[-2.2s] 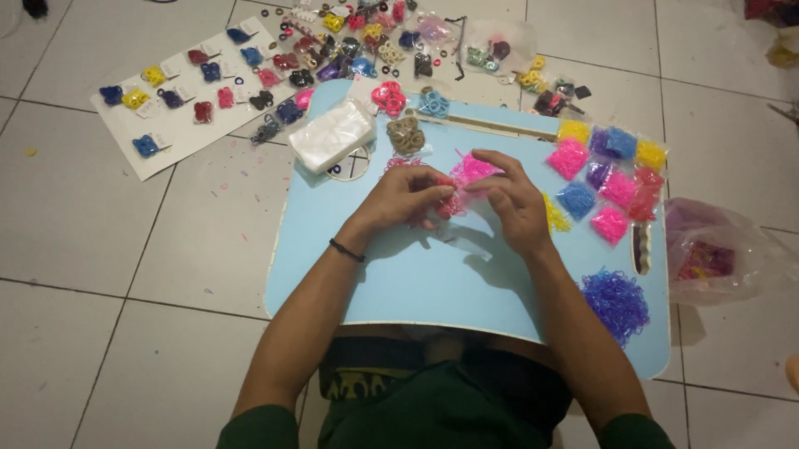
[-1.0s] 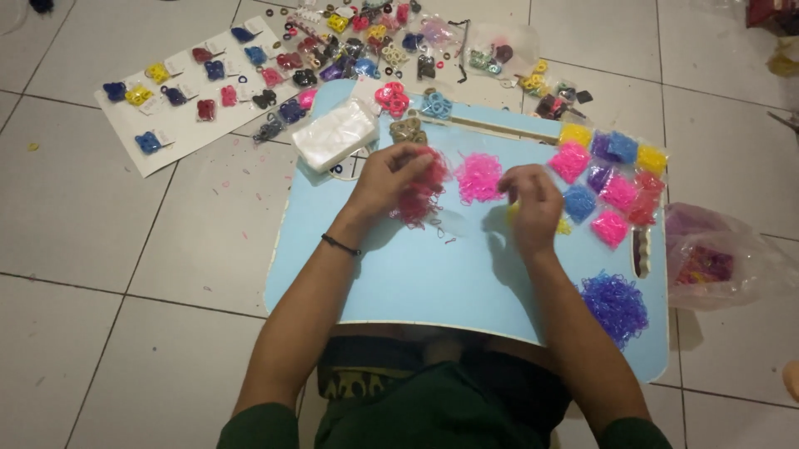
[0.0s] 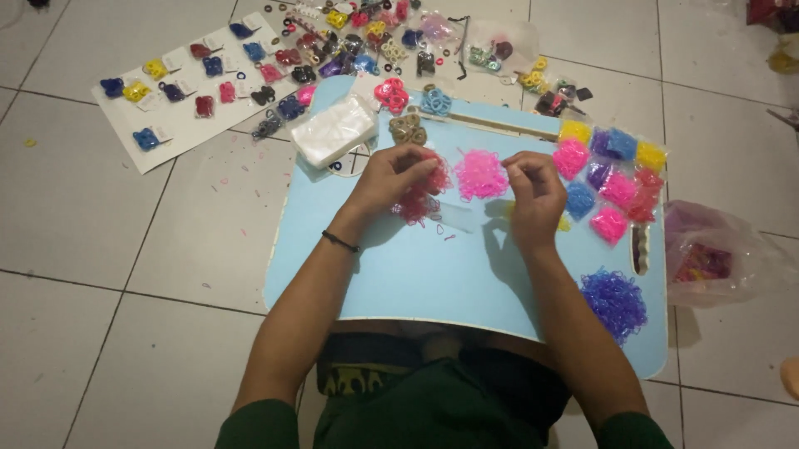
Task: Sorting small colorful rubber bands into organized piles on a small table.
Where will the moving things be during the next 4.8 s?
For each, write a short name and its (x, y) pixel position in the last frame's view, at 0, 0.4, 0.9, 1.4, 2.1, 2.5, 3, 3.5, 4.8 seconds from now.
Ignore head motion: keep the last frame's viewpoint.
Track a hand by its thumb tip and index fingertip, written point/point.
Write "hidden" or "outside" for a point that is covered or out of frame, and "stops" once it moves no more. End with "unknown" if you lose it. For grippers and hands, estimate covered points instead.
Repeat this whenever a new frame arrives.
small clear plastic bag of red rubber bands: (433, 176) (440, 183) (441, 184) (430, 162) (427, 163) (436, 175) (439, 175) (448, 189) (449, 191)
left hand: (434, 166)/(436, 161) (442, 177)/(445, 170) (443, 180)/(446, 177) (426, 149)/(430, 145) (422, 150)/(425, 145) (437, 168)/(438, 161) (441, 172)/(444, 166) (444, 183)/(448, 177) (443, 183)/(447, 180)
right hand: (513, 167)/(511, 173) (515, 176)/(480, 189) (530, 176)/(485, 169) (436, 218)/(436, 199) (448, 205)/(448, 203) (503, 166)/(502, 166) (510, 172)/(489, 179) (493, 183)/(463, 179) (522, 179)/(474, 182)

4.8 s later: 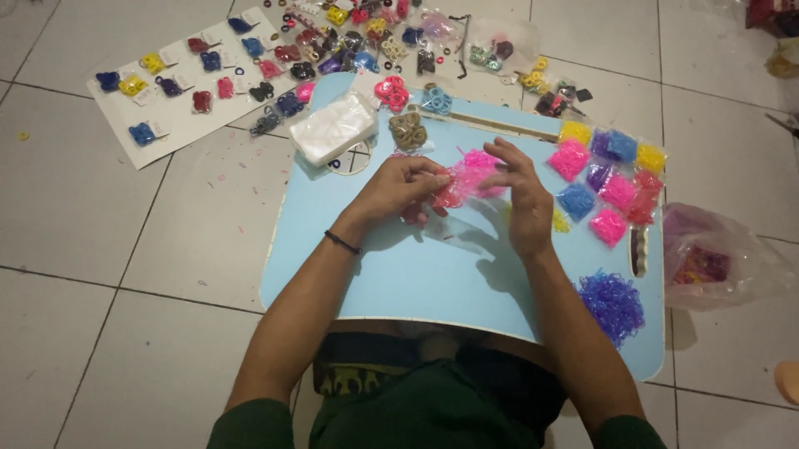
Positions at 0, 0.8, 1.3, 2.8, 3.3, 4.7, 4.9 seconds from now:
small clear plastic bag of red rubber bands: (448, 192) (429, 163) (426, 158) (441, 183) (448, 191) (453, 195) (449, 188)
left hand: (443, 184)/(446, 181) (424, 151)/(425, 144) (422, 147)/(424, 140) (440, 175)/(443, 170) (442, 183)/(445, 180) (446, 187)/(447, 183) (444, 182)/(446, 175)
right hand: (522, 181)/(473, 183) (463, 193)/(463, 193) (424, 217)/(428, 213) (513, 188)/(470, 188) (512, 181)/(471, 173) (495, 185)/(459, 180) (511, 178)/(520, 152)

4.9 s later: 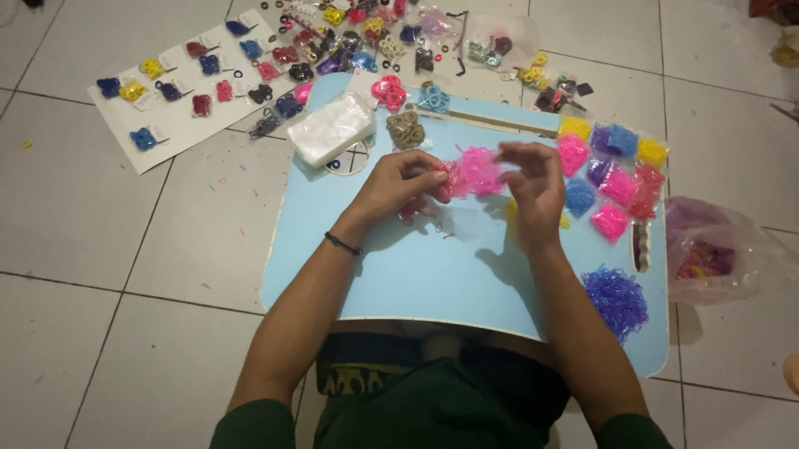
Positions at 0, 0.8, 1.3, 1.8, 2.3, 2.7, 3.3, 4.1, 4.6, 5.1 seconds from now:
small clear plastic bag of red rubber bands: (447, 185) (453, 196) (458, 205) (460, 209) (422, 146) (426, 150) (442, 184) (418, 151) (417, 152) (440, 187)
left hand: (442, 179)/(443, 171) (448, 197)/(450, 187) (452, 210)/(456, 196) (455, 215)/(460, 200) (420, 150)/(414, 134) (422, 154)/(419, 139) (437, 185)/(439, 171) (415, 156)/(410, 140) (411, 157)/(409, 140) (432, 191)/(435, 176)
right hand: (509, 174)/(518, 147) (463, 198)/(464, 193) (523, 183)/(490, 183) (511, 192)/(469, 187) (424, 215)/(429, 201) (422, 208)/(425, 206) (498, 137)/(499, 137) (436, 194)/(438, 180) (452, 184)/(448, 182) (486, 150)/(487, 145)

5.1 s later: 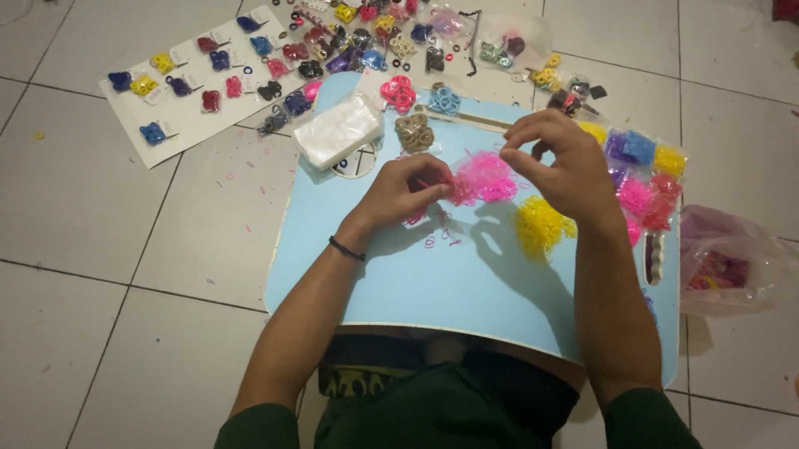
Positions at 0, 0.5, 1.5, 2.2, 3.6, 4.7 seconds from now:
right hand: (505, 152)/(506, 146) (486, 167)/(474, 186) (476, 171)/(461, 178) (477, 168)/(472, 182) (727, 195)/(711, 181) (714, 208)/(696, 192)

